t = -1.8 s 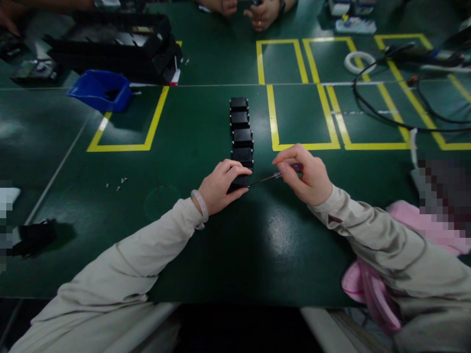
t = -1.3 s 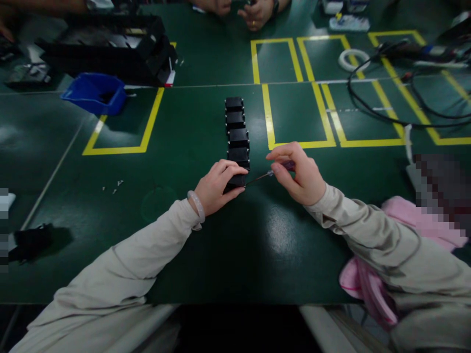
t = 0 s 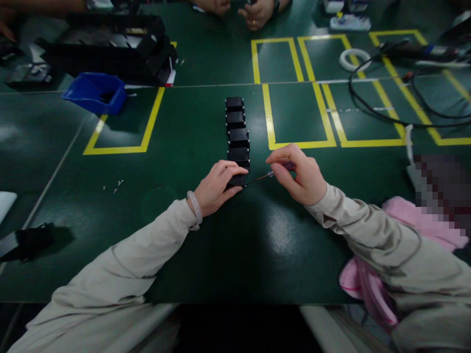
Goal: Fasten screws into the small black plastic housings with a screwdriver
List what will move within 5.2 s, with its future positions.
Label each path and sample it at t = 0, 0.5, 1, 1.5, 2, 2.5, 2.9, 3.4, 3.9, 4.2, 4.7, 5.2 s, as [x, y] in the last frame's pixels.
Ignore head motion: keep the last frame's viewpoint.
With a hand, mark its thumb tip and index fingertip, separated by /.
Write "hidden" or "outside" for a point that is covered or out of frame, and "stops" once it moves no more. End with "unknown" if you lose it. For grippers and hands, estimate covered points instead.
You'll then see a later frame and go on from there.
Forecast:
small screwdriver: [271, 175] [268, 176] [266, 176] [267, 176] [267, 177] [267, 177] [254, 167] [253, 174] [259, 176] [263, 174] stops
left hand: [239, 186]/[247, 173] [238, 187]/[245, 175] [235, 188]/[240, 173] [236, 187]/[242, 175] [237, 187]/[242, 174] [240, 189]/[246, 176] [239, 189]/[246, 178] [243, 188]/[240, 184] stops
right hand: [274, 167]/[268, 165] [269, 170]/[268, 171] [267, 171]/[265, 170] [267, 171]/[267, 170] [268, 171]/[267, 171] [268, 170]/[269, 173] [245, 167]/[242, 164] [250, 179]/[248, 180] [258, 175]/[254, 176] [262, 172]/[257, 172] [262, 170]/[257, 170] [262, 167]/[259, 167]

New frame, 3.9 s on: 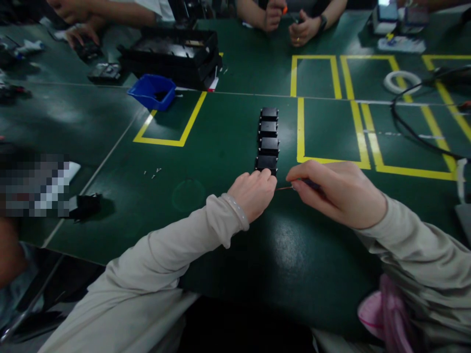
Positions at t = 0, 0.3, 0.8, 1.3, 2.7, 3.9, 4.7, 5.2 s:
left hand: [270, 191]/[267, 190] [269, 192]/[267, 191] [268, 190]/[267, 190] [267, 194]/[266, 191] [87, 206]/[81, 203] [87, 204]/[75, 199] stops

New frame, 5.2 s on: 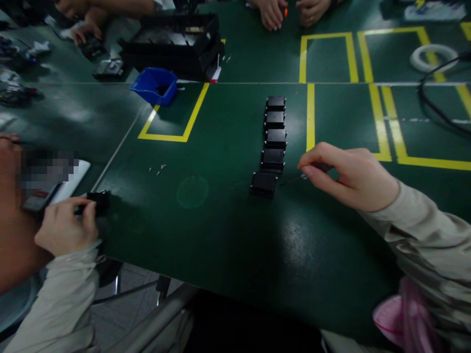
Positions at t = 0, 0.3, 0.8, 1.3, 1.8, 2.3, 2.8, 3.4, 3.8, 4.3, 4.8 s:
small screwdriver: [304, 176] [304, 175] [305, 173] [299, 166] [299, 166] [294, 165] [288, 157] [317, 165] [328, 166] stops
small black plastic housing: [263, 184] [263, 184] [263, 184] [263, 184] [263, 184] [262, 182] [262, 183] [272, 181] [278, 180] [282, 180] [283, 179]
right hand: [305, 173]/[300, 173] [305, 172]/[301, 172] [305, 168]/[302, 168] [297, 159]/[293, 158] [297, 158]/[292, 158] [291, 158]/[286, 158] [278, 154]/[279, 150] [319, 155]/[310, 151] [332, 155]/[327, 155] [332, 155]/[332, 159] [333, 154]/[331, 162]

